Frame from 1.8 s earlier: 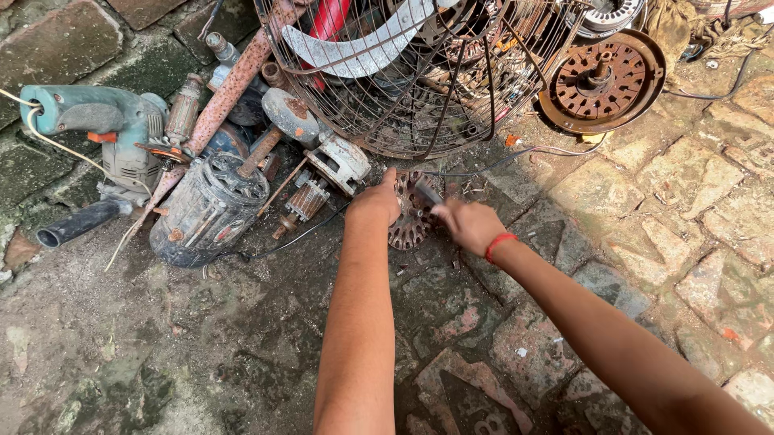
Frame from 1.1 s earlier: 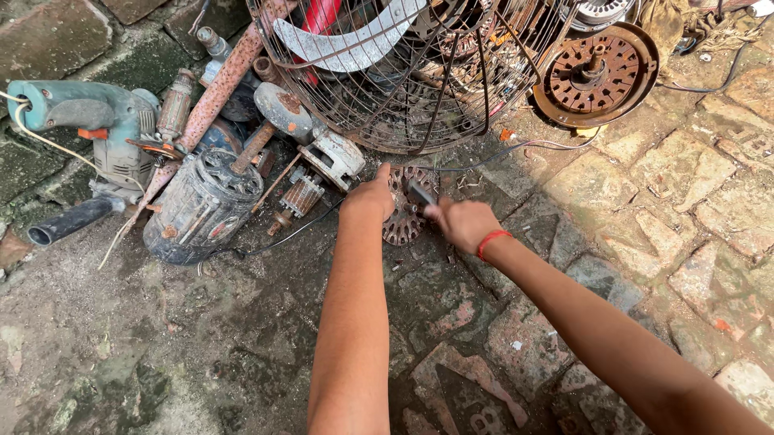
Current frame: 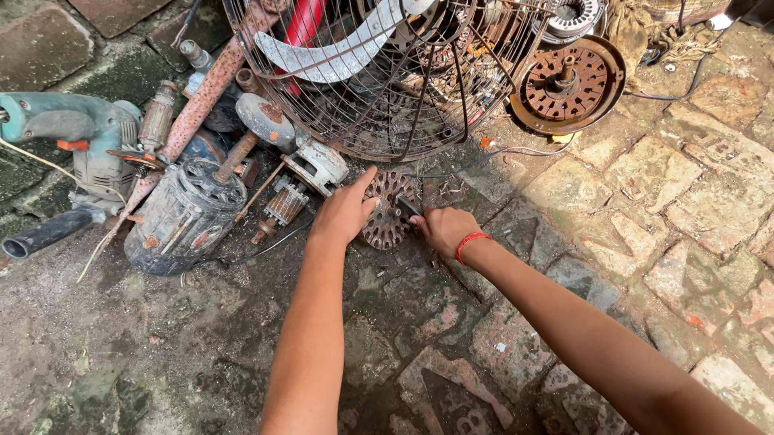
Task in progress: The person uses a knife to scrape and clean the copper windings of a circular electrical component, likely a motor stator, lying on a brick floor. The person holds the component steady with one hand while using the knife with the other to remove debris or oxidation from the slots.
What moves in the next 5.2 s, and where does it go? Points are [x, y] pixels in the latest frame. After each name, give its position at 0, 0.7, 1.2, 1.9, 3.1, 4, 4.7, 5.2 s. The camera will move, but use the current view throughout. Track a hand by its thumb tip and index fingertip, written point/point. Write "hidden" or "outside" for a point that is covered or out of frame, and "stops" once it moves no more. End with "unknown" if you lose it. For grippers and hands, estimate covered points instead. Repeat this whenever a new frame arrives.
knife with dark metal handle: [406, 208] [400, 206] [406, 202] [408, 207] [417, 188] [420, 186] [437, 170] [403, 203]
left hand: [377, 200]/[373, 163] [362, 208]/[378, 167] stops
right hand: [412, 217]/[432, 226] [416, 202]/[421, 195] [416, 208]/[420, 210] [414, 211]/[421, 210] [424, 195]/[430, 203] [428, 190]/[430, 198] [430, 183]/[430, 195] [412, 206]/[420, 214]

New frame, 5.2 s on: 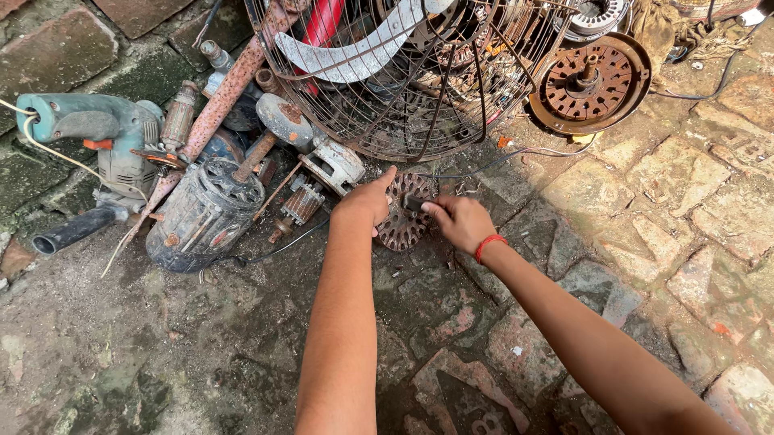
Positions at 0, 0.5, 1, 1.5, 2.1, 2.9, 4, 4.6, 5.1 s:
knife with dark metal handle: [417, 203] [454, 170] [421, 206] [438, 192] [427, 189] [429, 210] [444, 205] [423, 212] [427, 218]
right hand: [427, 206]/[434, 214] [455, 182]/[451, 190] [430, 207]/[438, 213] [443, 203]/[445, 207] [408, 208]/[432, 212] [420, 224]/[440, 234] [428, 216]/[444, 231] [408, 233]/[432, 231] [421, 231]/[426, 240]

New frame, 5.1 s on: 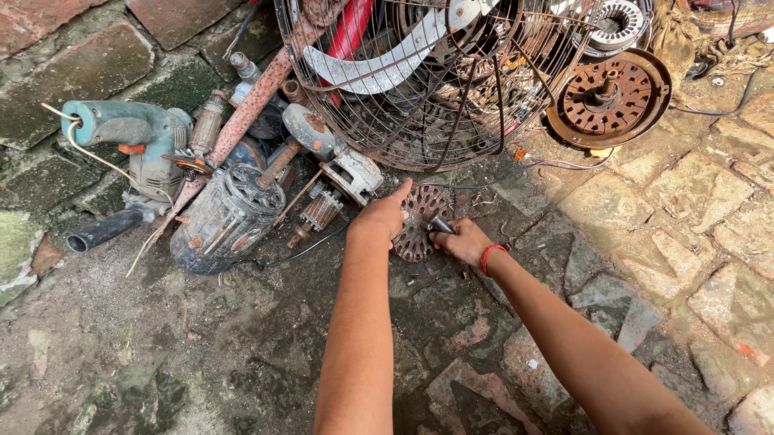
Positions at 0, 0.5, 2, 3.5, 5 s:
round slotted motor stator: [418, 222] [423, 224] [420, 223] [434, 253] [443, 258]
knife with dark metal handle: [441, 226] [439, 226] [446, 227] [466, 227] [444, 212]
left hand: [394, 227]/[408, 182] [397, 227]/[408, 180] [392, 214]/[405, 182] [441, 272]/[406, 250] [439, 257]/[441, 249]
right hand: [435, 238]/[440, 247] [434, 239]/[441, 253] [435, 233]/[440, 246] [457, 243]/[461, 235] [453, 224]/[448, 213]

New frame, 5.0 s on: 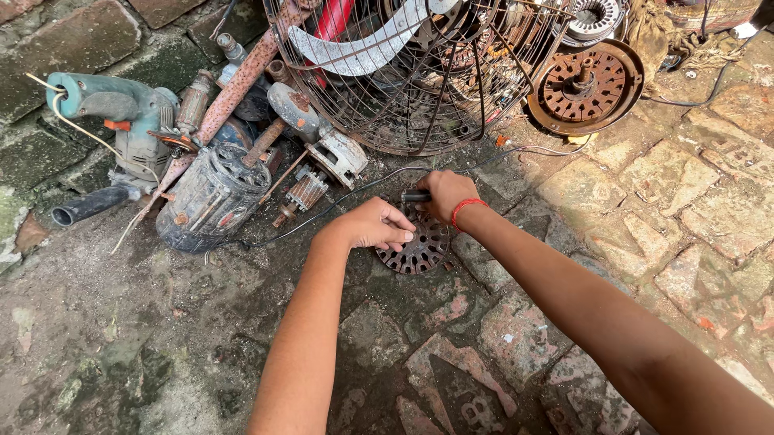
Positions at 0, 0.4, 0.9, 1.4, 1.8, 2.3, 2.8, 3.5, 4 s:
round slotted motor stator: [412, 239] [408, 240] [406, 240] [404, 238] [403, 215] stops
knife with dark metal handle: [416, 197] [422, 208] [413, 222] [417, 214] [415, 189] [421, 197] [440, 163] [423, 180] [420, 192]
left hand: [408, 238]/[412, 231] [405, 239]/[408, 234] [403, 239]/[408, 234] [413, 234]/[404, 230] [398, 202]/[394, 182] [393, 201]/[397, 190] [394, 203]/[398, 196] [390, 225]/[406, 207] [397, 219]/[404, 201]
right hand: [424, 208]/[420, 197] [427, 230]/[423, 208] [418, 239]/[416, 219] [416, 232]/[419, 211] [410, 207]/[421, 193] [412, 209]/[416, 201] [430, 179]/[435, 178] [417, 192]/[424, 179] [417, 220]/[426, 196]

